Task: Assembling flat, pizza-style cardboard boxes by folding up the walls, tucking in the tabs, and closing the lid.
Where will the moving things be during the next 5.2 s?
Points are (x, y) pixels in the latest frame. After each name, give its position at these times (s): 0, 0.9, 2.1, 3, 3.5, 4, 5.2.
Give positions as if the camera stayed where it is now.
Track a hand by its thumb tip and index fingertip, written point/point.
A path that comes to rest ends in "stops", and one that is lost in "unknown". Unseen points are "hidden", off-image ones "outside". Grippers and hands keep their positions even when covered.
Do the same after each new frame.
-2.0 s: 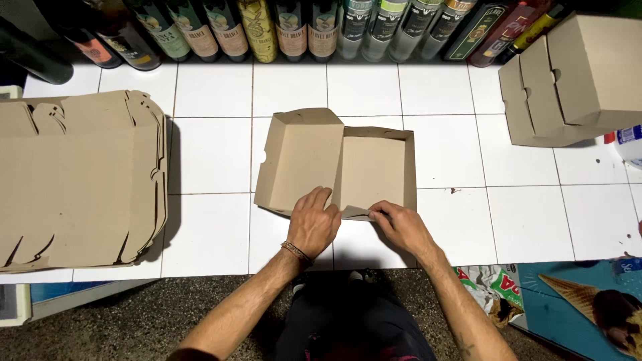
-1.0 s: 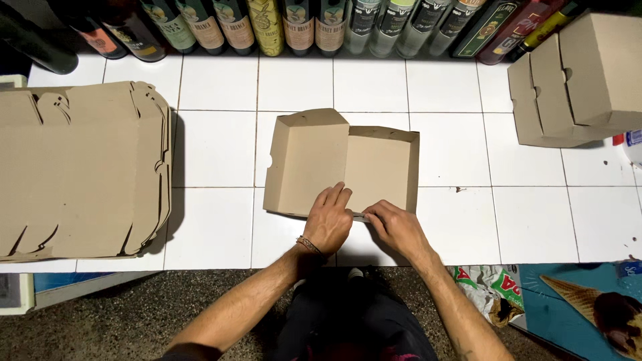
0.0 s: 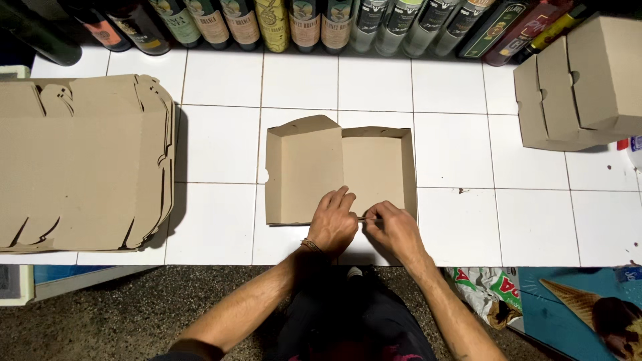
brown cardboard box: (340, 171) (341, 171) (338, 172) (336, 155) (359, 169) (352, 169) outside
left hand: (353, 218)/(347, 219) (354, 218)/(346, 214) (334, 221)/(323, 214) (309, 201)/(276, 186) (349, 233)/(329, 195) (335, 219)/(315, 192) (448, 193)/(440, 174)
right hand: (367, 226)/(369, 218) (371, 217)/(368, 215) (370, 230)/(370, 220) (379, 214)/(393, 193) (424, 194)/(424, 186) (389, 156)/(402, 151) outside

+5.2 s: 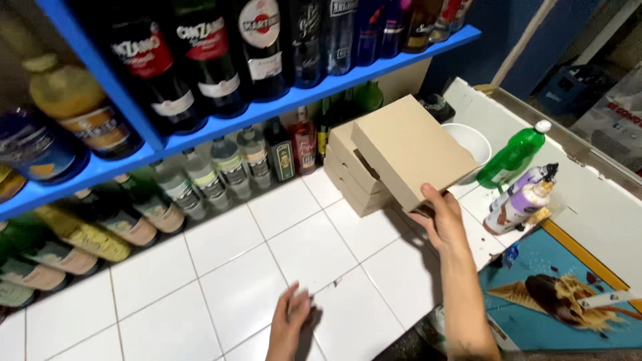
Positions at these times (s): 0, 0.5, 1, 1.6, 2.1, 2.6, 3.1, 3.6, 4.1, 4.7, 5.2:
brown cardboard box: (412, 150) (390, 133) (384, 132) (384, 132) (386, 141) (380, 140) stops
right hand: (424, 188)/(425, 177) (415, 159)/(419, 166) (422, 147)/(432, 152) (430, 154)/(407, 170) (461, 136)/(423, 137) (467, 159)/(439, 153) (342, 264)/(334, 264) outside outside outside outside

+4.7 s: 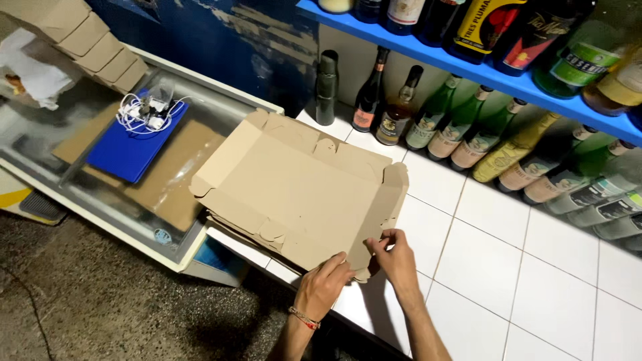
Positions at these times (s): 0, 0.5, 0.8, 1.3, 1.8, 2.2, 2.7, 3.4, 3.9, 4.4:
flat cardboard box blank: (301, 193) (302, 191) (302, 192) (308, 198) (414, 240) (483, 311) (514, 325) (511, 326) (525, 329) (526, 333)
left hand: (355, 276)/(350, 266) (345, 271)/(344, 263) (342, 266)/(342, 264) (339, 287)/(335, 271) (374, 315)/(376, 304) (415, 342)/(405, 328) (421, 293)/(427, 289) (470, 245)/(457, 228) (488, 247)/(478, 238) (492, 235)/(479, 234)
right hand: (371, 238)/(383, 234) (364, 230)/(374, 228) (361, 233)/(371, 244) (384, 225)/(382, 235) (507, 281)/(502, 267) outside outside (501, 305)/(494, 286) (485, 290)/(483, 276) (501, 275)/(507, 260)

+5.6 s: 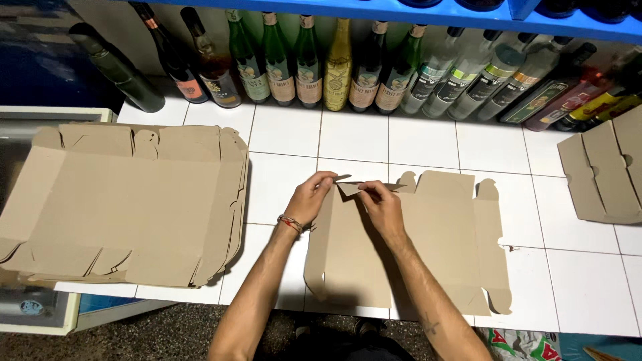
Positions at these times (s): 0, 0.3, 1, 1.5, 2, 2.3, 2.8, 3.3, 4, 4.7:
flat cardboard box blank: (407, 244) (412, 245) (420, 245) (416, 244) (417, 242) (415, 243) (412, 245) (415, 250) (416, 250) (407, 247)
left hand: (330, 180)/(338, 176) (337, 188)/(345, 184) (338, 195)/(348, 189) (327, 216)/(337, 203) (326, 272)/(325, 271) (319, 261)/(323, 260) (310, 251)/(316, 249) (327, 255)/(327, 255) (331, 262)/(331, 260) (325, 254)/(321, 250)
right hand: (363, 192)/(361, 186) (362, 194)/(361, 190) (355, 199)/(354, 195) (356, 216)/(354, 196) (352, 304)/(341, 277) (348, 284)/(345, 276) (357, 249)/(356, 254) (352, 250)/(350, 253) (351, 251)/(350, 254) (354, 262)/(350, 258)

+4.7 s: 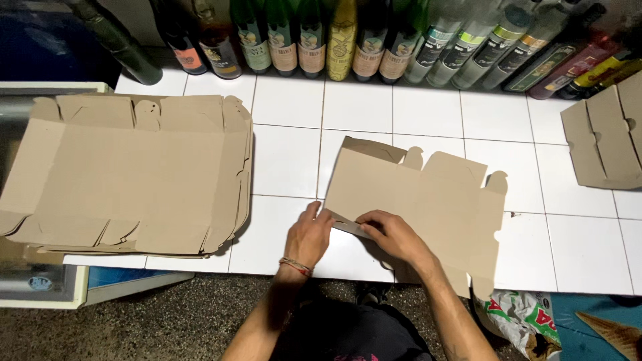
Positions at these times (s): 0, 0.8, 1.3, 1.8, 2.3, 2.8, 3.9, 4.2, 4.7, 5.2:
flat cardboard box blank: (413, 213) (396, 209) (395, 210) (402, 209) (405, 208) (418, 209) (416, 207) (414, 210) (422, 209) (414, 204)
left hand: (332, 221)/(329, 218) (352, 245)/(351, 230) (374, 271)/(377, 257) (445, 218)/(443, 209) (453, 178)/(455, 165) (466, 181)/(465, 153) (471, 183)/(478, 187) (475, 182)/(479, 183) (474, 202)/(476, 190) (469, 278)/(471, 268)
right hand: (363, 225)/(358, 223) (460, 262)/(466, 248) (470, 254)/(491, 250) (480, 209)/(500, 201) (499, 197)/(501, 194) (515, 192)/(518, 190) (510, 187)/(499, 181) (503, 187)/(491, 179) (533, 200)/(521, 187) (505, 276)/(489, 254)

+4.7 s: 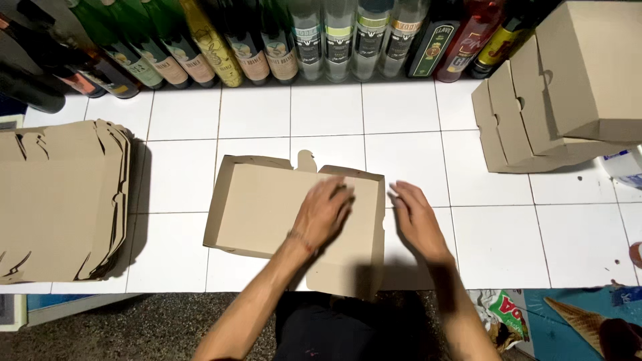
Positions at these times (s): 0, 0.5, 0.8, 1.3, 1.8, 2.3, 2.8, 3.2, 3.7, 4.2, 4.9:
flat cardboard box blank: (296, 219) (296, 212) (289, 214) (283, 208) (277, 206) (279, 207) (280, 209) (290, 200) (290, 205) (295, 205) (294, 200)
left hand: (350, 206)/(353, 194) (344, 287)/(348, 276) (341, 267)/(333, 268) (328, 252)/(330, 250) (326, 249)/(330, 247) (315, 256)/(322, 250) (267, 277)/(280, 258) (280, 261)/(283, 257) (276, 247)/(276, 245) (245, 241)/(247, 239) (251, 239)/(254, 242)
right hand: (396, 202)/(389, 188) (382, 282)/(371, 259) (371, 276)/(365, 272) (362, 261)/(359, 253) (354, 259)/(347, 251) (354, 257)/(353, 246) (306, 264)/(304, 256) (315, 243)/(310, 234) (321, 274)/(322, 263) (290, 269)/(291, 255) (283, 245)/(285, 242)

